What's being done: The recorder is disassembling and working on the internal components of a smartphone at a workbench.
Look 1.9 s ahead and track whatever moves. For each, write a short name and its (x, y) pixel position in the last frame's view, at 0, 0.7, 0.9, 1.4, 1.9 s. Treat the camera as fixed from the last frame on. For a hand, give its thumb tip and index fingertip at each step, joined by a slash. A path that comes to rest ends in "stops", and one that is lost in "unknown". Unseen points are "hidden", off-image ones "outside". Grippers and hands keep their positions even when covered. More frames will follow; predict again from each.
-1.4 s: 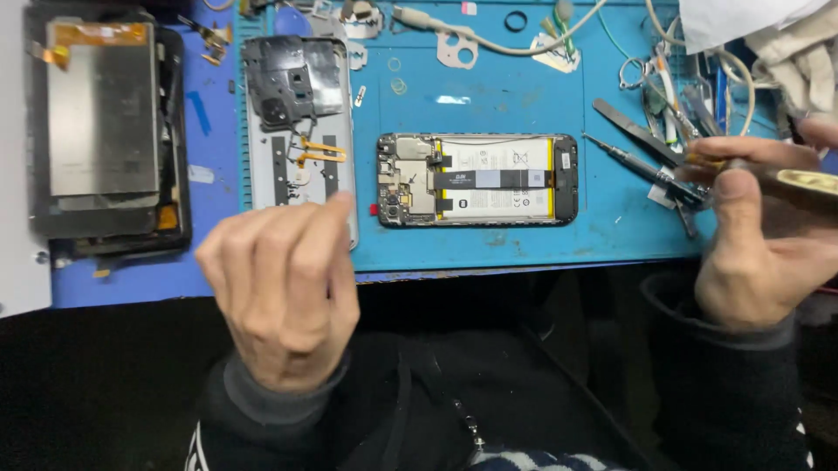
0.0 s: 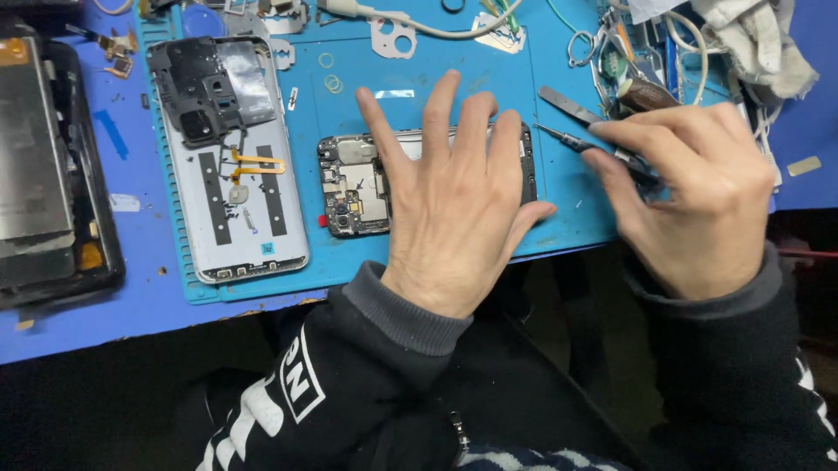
right hand: (606, 154)/(611, 134) (577, 174)/(582, 147) (576, 173)/(581, 145) (550, 173)/(545, 139) (558, 190)/(535, 156)

